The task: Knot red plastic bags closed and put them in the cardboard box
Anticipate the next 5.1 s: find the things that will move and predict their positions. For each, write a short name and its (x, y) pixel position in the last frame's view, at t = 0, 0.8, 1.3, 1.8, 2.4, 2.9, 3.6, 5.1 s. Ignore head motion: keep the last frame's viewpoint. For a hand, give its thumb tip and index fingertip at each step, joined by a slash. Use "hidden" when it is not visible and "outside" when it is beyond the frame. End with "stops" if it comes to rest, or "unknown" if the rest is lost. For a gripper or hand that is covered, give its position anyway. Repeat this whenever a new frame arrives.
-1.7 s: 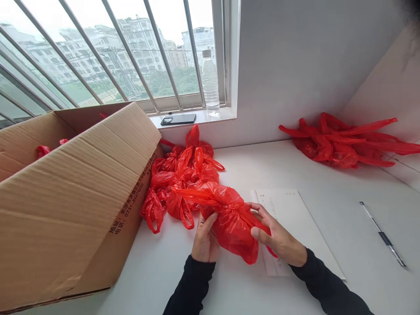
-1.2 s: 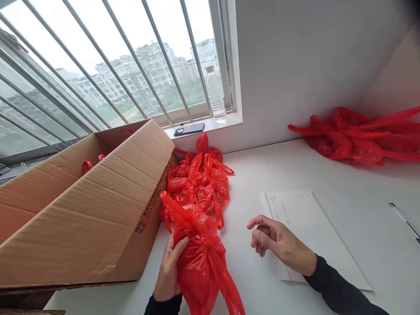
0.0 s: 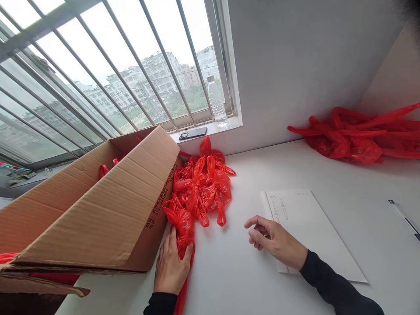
knotted red plastic bag: (182, 234) (181, 231) (173, 232) stops
knotted red plastic bag: hidden hidden hidden hidden hidden (323, 138) hidden (258, 229)
left hand: (187, 241)/(174, 227) (177, 241)/(172, 222) (188, 244)/(186, 226) (222, 241)/(218, 218) (240, 205)/(245, 201) (235, 203)/(245, 202) (235, 202)/(248, 202) (251, 211)/(258, 209)
right hand: (250, 230)/(247, 231) (250, 231)/(247, 232) (250, 230)/(246, 232) (249, 228)/(245, 225) (275, 190)/(272, 191) (324, 144)/(326, 143) unknown

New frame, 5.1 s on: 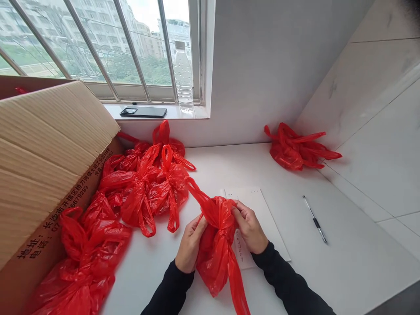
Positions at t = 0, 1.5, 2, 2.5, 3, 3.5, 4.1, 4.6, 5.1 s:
knotted red plastic bag: (217, 238) (217, 233) (226, 232) (216, 226) (217, 227) (218, 227) (221, 222) (216, 220) (216, 221)
left hand: (211, 218)/(218, 214) (212, 220)/(216, 222) (222, 236)/(221, 211) (209, 221)/(210, 208) (210, 227)/(211, 210) (214, 226)/(214, 211) (220, 230)/(211, 202) (213, 225)/(209, 207) (215, 225)/(211, 206)
right hand: (232, 206)/(221, 202) (235, 204)/(224, 199) (239, 201)/(235, 199) (227, 215)/(224, 197) (229, 210)/(224, 204) (231, 208)/(227, 201) (235, 206)/(231, 196) (229, 211)/(226, 194) (223, 218)/(229, 192)

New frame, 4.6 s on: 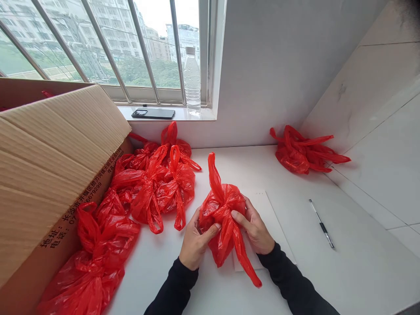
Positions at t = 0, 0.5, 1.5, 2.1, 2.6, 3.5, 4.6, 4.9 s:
knotted red plastic bag: (222, 219) (222, 220) (225, 220) (218, 216) (215, 216) (210, 213) (213, 208) (214, 208)
left hand: (220, 223)/(215, 206) (221, 224)/(217, 205) (223, 226)/(219, 207) (217, 223)/(211, 205) (216, 220)/(210, 204) (212, 220)/(208, 208) (215, 219)/(207, 204) (217, 222)/(208, 203)
right hand: (235, 210)/(232, 194) (230, 217)/(235, 192) (231, 215)/(236, 192) (232, 217)/(236, 190) (230, 218)/(230, 194) (227, 222)/(226, 202) (232, 214)/(227, 212) (228, 223)/(226, 201)

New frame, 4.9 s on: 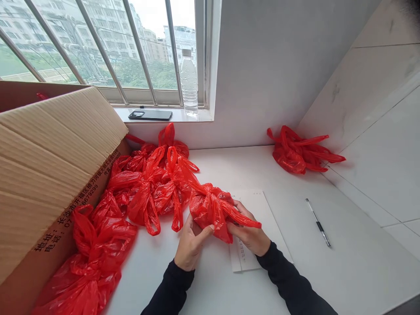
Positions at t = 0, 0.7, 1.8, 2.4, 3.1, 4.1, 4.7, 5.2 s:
knotted red plastic bag: (211, 209) (208, 213) (209, 252) (139, 264) (140, 257) stops
left hand: (214, 223)/(206, 204) (204, 216)/(203, 202) (202, 232)/(202, 222) (152, 280)/(152, 246) (190, 251)/(191, 226) (191, 200)/(183, 187) (172, 180)/(161, 170) (156, 170)/(141, 162)
right hand: (224, 224)/(223, 202) (229, 218)/(220, 213) (238, 209)/(227, 206) (236, 210)/(228, 209) (231, 213)/(225, 210) (229, 214)/(223, 212) stops

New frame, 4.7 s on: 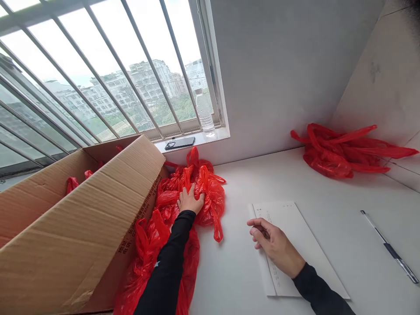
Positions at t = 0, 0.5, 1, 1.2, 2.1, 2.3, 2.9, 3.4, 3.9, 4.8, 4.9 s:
knotted red plastic bag: hidden hidden hidden hidden hidden hidden (331, 156) (331, 156) (319, 152) (216, 232) (226, 238)
left hand: (202, 194)/(193, 186) (189, 186)/(178, 180) (195, 183)/(187, 179) (186, 187)/(178, 181) (171, 260)/(161, 238) (182, 259)/(170, 240) (235, 238)/(230, 216) (255, 232)/(252, 216) (251, 231)/(246, 214) (224, 223)/(233, 216) (233, 227)/(240, 220)
right hand: (253, 228)/(247, 223) (252, 227)/(247, 223) (252, 228)/(248, 224) (252, 229)/(248, 225) (254, 226)/(249, 226) (255, 227)/(249, 225) (253, 228)/(248, 225) (286, 192)/(283, 188) (320, 161)/(322, 160) (264, 209)/(257, 209) (257, 211)/(252, 208)

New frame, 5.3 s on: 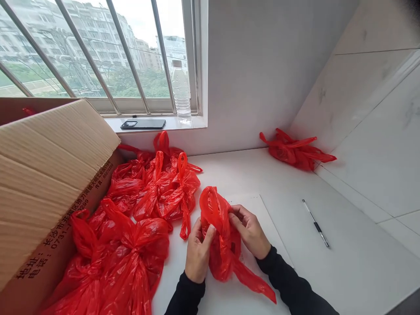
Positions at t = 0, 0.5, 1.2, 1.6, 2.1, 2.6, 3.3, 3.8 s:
knotted red plastic bag: (220, 234) (219, 243) (220, 254) (214, 247) (221, 237) (221, 237) (216, 235) (216, 236)
left hand: (214, 225)/(213, 214) (217, 228)/(216, 214) (223, 231)/(223, 220) (209, 225)/(208, 213) (217, 230)/(214, 213) (218, 227)/(215, 214) (214, 226)/(209, 212) (215, 226)/(209, 212)
right hand: (231, 214)/(224, 212) (229, 217)/(223, 217) (231, 220)/(226, 211) (230, 217)/(222, 212) (232, 215)/(228, 213) (227, 222)/(224, 216) stops

